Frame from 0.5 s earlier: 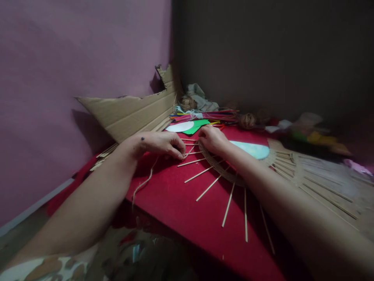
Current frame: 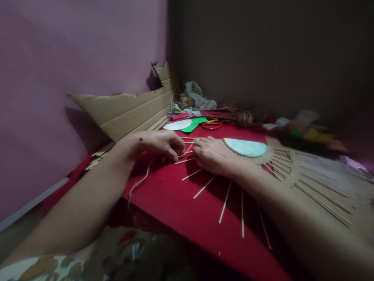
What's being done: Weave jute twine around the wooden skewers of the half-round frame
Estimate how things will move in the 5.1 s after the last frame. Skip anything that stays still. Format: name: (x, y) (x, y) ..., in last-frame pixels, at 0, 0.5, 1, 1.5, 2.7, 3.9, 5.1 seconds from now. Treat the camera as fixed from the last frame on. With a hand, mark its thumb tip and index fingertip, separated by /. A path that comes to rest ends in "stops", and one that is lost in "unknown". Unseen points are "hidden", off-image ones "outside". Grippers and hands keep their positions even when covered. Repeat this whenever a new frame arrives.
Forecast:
half-round skewer frame: (242, 162) (244, 160) (246, 160) (246, 158) (250, 160) (248, 161) (247, 163)
jute twine strand: (148, 169) (157, 168) (157, 170) (165, 175) (190, 193) (187, 191) (190, 198)
left hand: (178, 162)/(180, 158) (181, 166)/(194, 146) (183, 163)/(195, 140) (199, 153)/(207, 141) (205, 136)/(206, 136) (212, 164)/(216, 169) (209, 168)/(212, 168)
right hand: (197, 155)/(196, 157) (202, 147)/(201, 150) (204, 144)/(202, 146) (204, 146)/(199, 145) (220, 157)/(220, 161) (219, 183)/(210, 188) (213, 175)/(211, 181)

